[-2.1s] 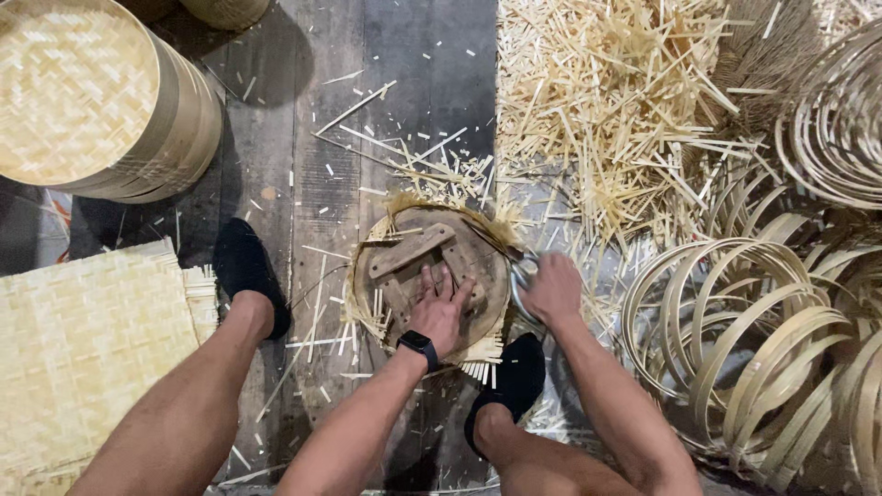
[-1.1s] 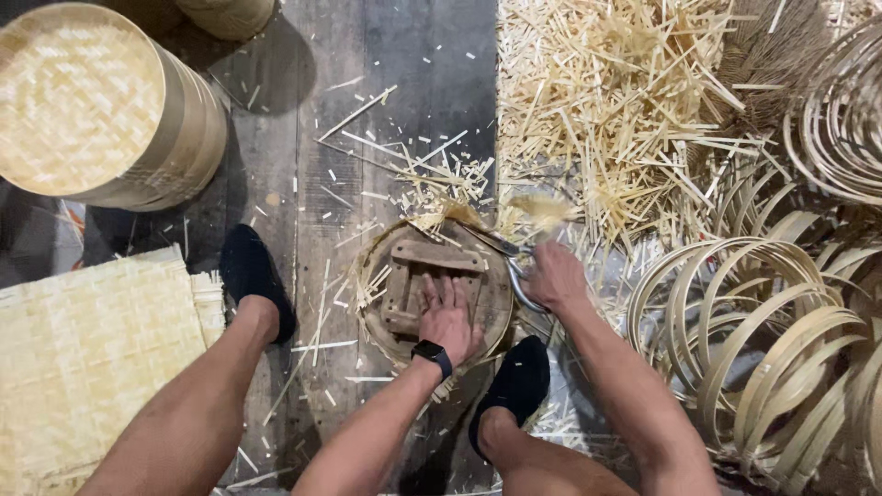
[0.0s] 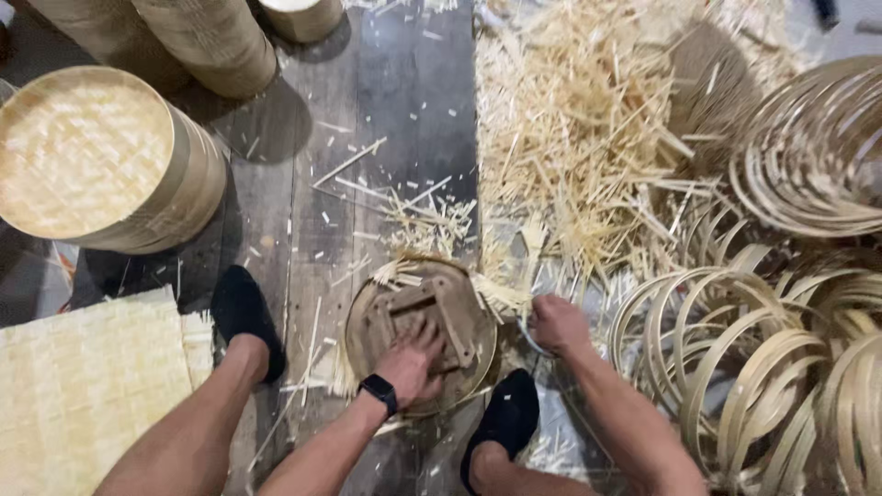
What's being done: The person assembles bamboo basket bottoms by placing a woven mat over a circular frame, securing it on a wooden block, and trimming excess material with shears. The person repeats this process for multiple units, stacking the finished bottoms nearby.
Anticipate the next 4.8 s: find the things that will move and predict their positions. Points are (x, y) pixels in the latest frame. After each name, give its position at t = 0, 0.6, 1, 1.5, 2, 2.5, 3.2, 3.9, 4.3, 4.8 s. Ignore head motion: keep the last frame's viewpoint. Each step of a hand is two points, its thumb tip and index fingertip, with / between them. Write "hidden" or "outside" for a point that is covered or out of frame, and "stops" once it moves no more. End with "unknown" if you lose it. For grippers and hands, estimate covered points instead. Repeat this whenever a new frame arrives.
metal shears: (521, 314) (526, 318) (514, 312) (517, 312) (511, 309) (519, 306) (493, 292) (520, 298) (513, 301) (522, 307)
left hand: (433, 370)/(439, 321) (467, 356)/(449, 296) (459, 370)/(455, 302) (460, 366)/(455, 299) (449, 375)/(457, 308) (432, 377)/(457, 325) (478, 344)/(441, 304) (460, 376)/(448, 319) (454, 386)/(449, 327) (435, 394)/(449, 339)
right hand: (531, 315)/(536, 304) (531, 323)/(540, 305) (521, 323)/(530, 306) (519, 329)/(534, 318) (533, 323)/(537, 315) (534, 315)/(537, 305) (509, 308)/(524, 286) (534, 315)/(543, 302) (535, 307)/(538, 301) (531, 319)/(543, 305)

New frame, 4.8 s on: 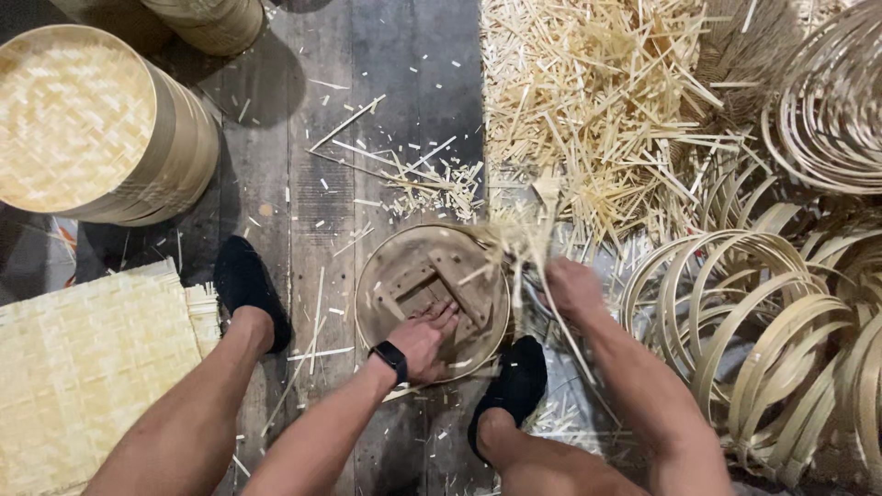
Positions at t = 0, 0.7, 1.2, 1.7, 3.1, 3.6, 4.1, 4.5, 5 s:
round wooden block with square frame base: (431, 299) (436, 309) (435, 311) (440, 316) (433, 318) (435, 310) (439, 280) (442, 281) (468, 275)
round woven bamboo basket bottom: (431, 303) (436, 311) (435, 313) (443, 315) (433, 318) (435, 311) (439, 281) (441, 282) (454, 264)
metal shears: (531, 276) (526, 277) (557, 254) (572, 272) stops
left hand: (441, 366)/(454, 311) (430, 352)/(451, 329) (419, 361)/(445, 335) (461, 241)/(456, 229) (367, 282)/(357, 283) (363, 318)/(360, 340) (410, 347)/(409, 355) (397, 332)/(396, 331) (421, 304)/(406, 282)
right hand: (540, 287)/(553, 273) (541, 282)/(544, 263) (569, 262)/(570, 260) (524, 292)/(532, 287) (498, 329)/(500, 326) (504, 322)/(507, 318) (504, 319)/(508, 319) (508, 308)/(519, 299) (470, 271)/(466, 255)

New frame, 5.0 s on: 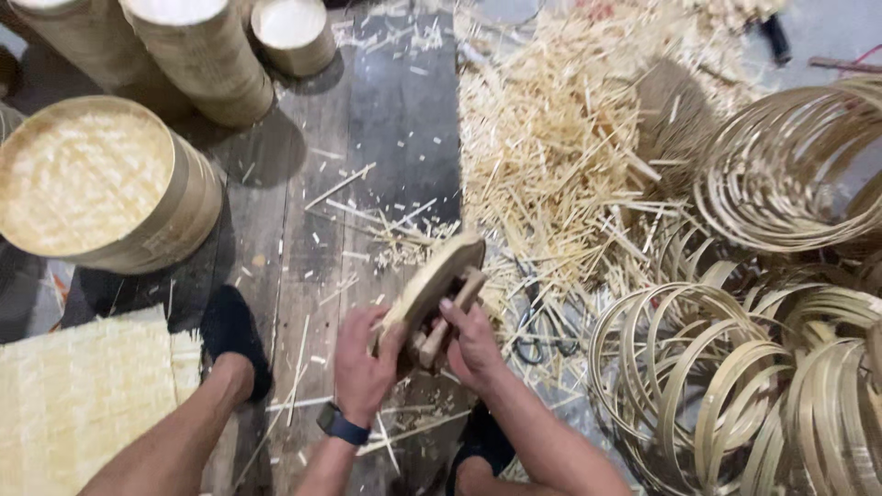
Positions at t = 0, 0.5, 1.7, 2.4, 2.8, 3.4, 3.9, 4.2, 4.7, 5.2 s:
round wooden block with square frame base: (438, 299) (495, 359) hidden (405, 325) stops
round woven bamboo basket bottom: (426, 289) (414, 299) (401, 308) (339, 271) outside (17, 194) (56, 188) stops
square woven bamboo mat: (80, 411) (80, 411) (80, 411) (80, 411) (80, 411) (80, 411) (80, 411) (78, 437) (46, 408) (2, 403)
left hand: (398, 328)/(386, 310) (371, 294)/(363, 317) (471, 367)/(468, 340) (333, 345)/(342, 331) (120, 251)/(129, 245) (121, 247)/(140, 235) (121, 278)/(130, 230) (218, 347)/(244, 313) (253, 356)/(275, 328) (250, 354)/(269, 329)
right hand: (443, 302)/(440, 289) (561, 361)/(513, 333) (483, 375)/(484, 374) (490, 381)/(490, 378) (477, 384)/(477, 380) (463, 373)/(465, 370) (477, 371)/(478, 369) (489, 378)/(491, 376) (486, 373)/(487, 371) (483, 370)/(483, 368)

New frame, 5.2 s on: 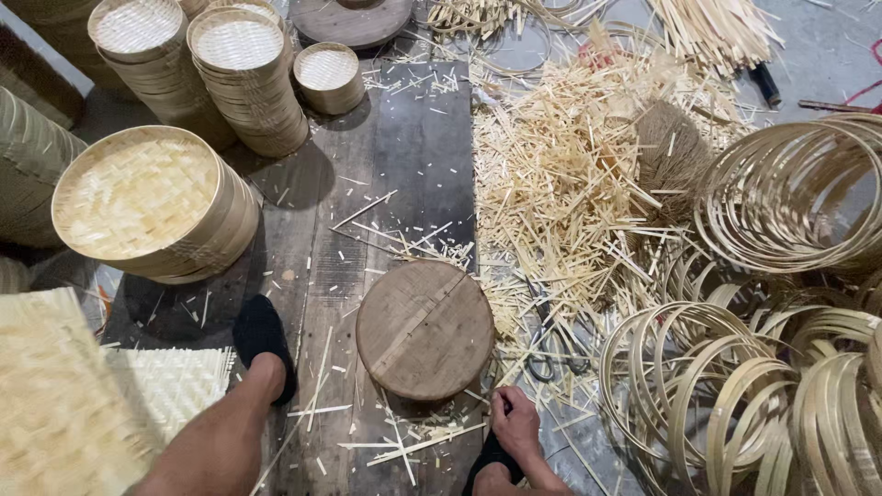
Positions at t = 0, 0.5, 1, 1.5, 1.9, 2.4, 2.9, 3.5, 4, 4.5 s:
square woven bamboo mat: (48, 406) (7, 384) (423, 344) (433, 337) (426, 329) (442, 324) (419, 326) (428, 339) (435, 349) (435, 349)
square woven bamboo mat: (90, 406) (105, 429) stops
left hand: (276, 371)/(294, 349) (267, 323)/(284, 297) (405, 433)/(419, 407) (363, 348)/(355, 346) (365, 346)/(355, 344) (424, 386)/(422, 384) (369, 348)/(352, 346) (354, 347)/(339, 344) (338, 343)/(304, 331) (336, 346)/(306, 336)
right hand: (496, 395)/(496, 393) (500, 395)/(501, 393) (520, 346)/(504, 351) (507, 353)/(511, 355) (438, 375)/(440, 337) (432, 378)/(433, 340) (431, 382)/(434, 342) outside outside outside

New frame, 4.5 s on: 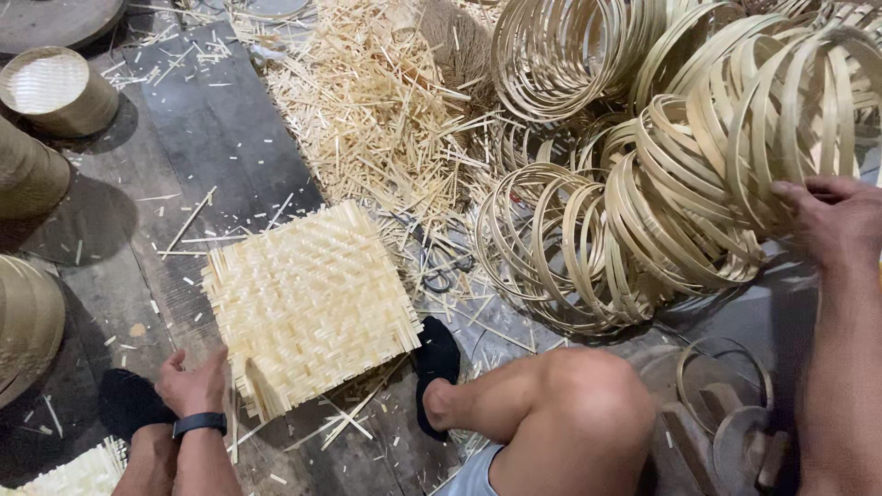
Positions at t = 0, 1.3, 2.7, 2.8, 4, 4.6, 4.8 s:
thin bamboo hoop: (824, 131) (347, 266) (315, 251) (320, 258) (378, 365) (269, 228) (313, 280)
left hand: (221, 352)/(182, 359) (212, 277)/(227, 302) (188, 295)/(218, 316) (184, 292)/(219, 309) (250, 271)/(290, 328) (129, 292)/(172, 303) (168, 281)/(204, 290)
right hand: (787, 189)/(793, 187) (423, 158)/(444, 192) (423, 196)/(420, 225) (422, 198)/(408, 222) (301, 311)/(330, 285) (396, 187)/(375, 206) (401, 196)/(384, 221)

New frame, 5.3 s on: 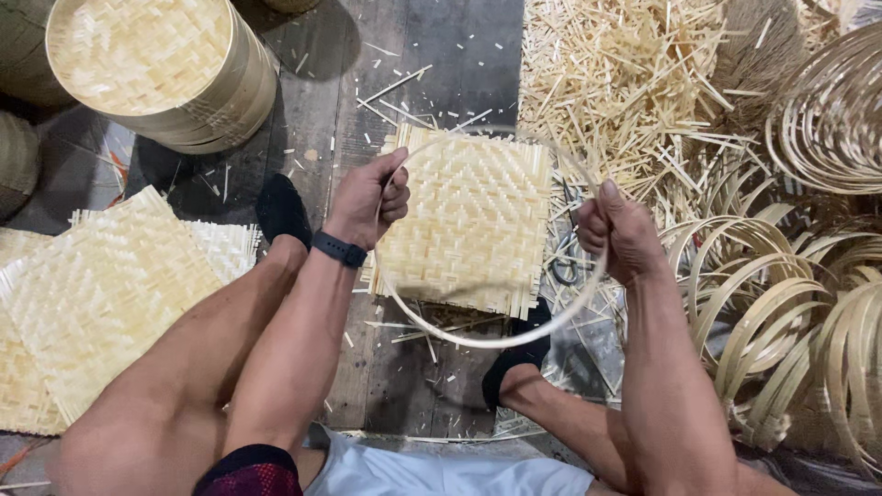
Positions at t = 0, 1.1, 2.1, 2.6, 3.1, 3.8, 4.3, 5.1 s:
square woven bamboo mat: (462, 220) (462, 220) (462, 220) (480, 205) (468, 216) (460, 233) (466, 220) (465, 224)
thin bamboo hoop: (492, 236) (472, 221) (466, 225) (479, 212) (468, 217) (460, 233) (469, 221) (465, 232)
left hand: (397, 151)/(391, 182) (397, 215)/(390, 209) (394, 216)/(389, 215) (475, 139)/(473, 143) (464, 144)/(457, 156) (465, 158)/(440, 167) (420, 151)/(410, 138) (395, 194)/(395, 210)
right hand: (610, 180)/(603, 218) (544, 230)/(552, 228) (536, 231)/(547, 224) (434, 291)/(435, 245) (485, 146)/(485, 150) (523, 176)/(518, 200) (431, 141)/(441, 161) (420, 249)/(431, 207)

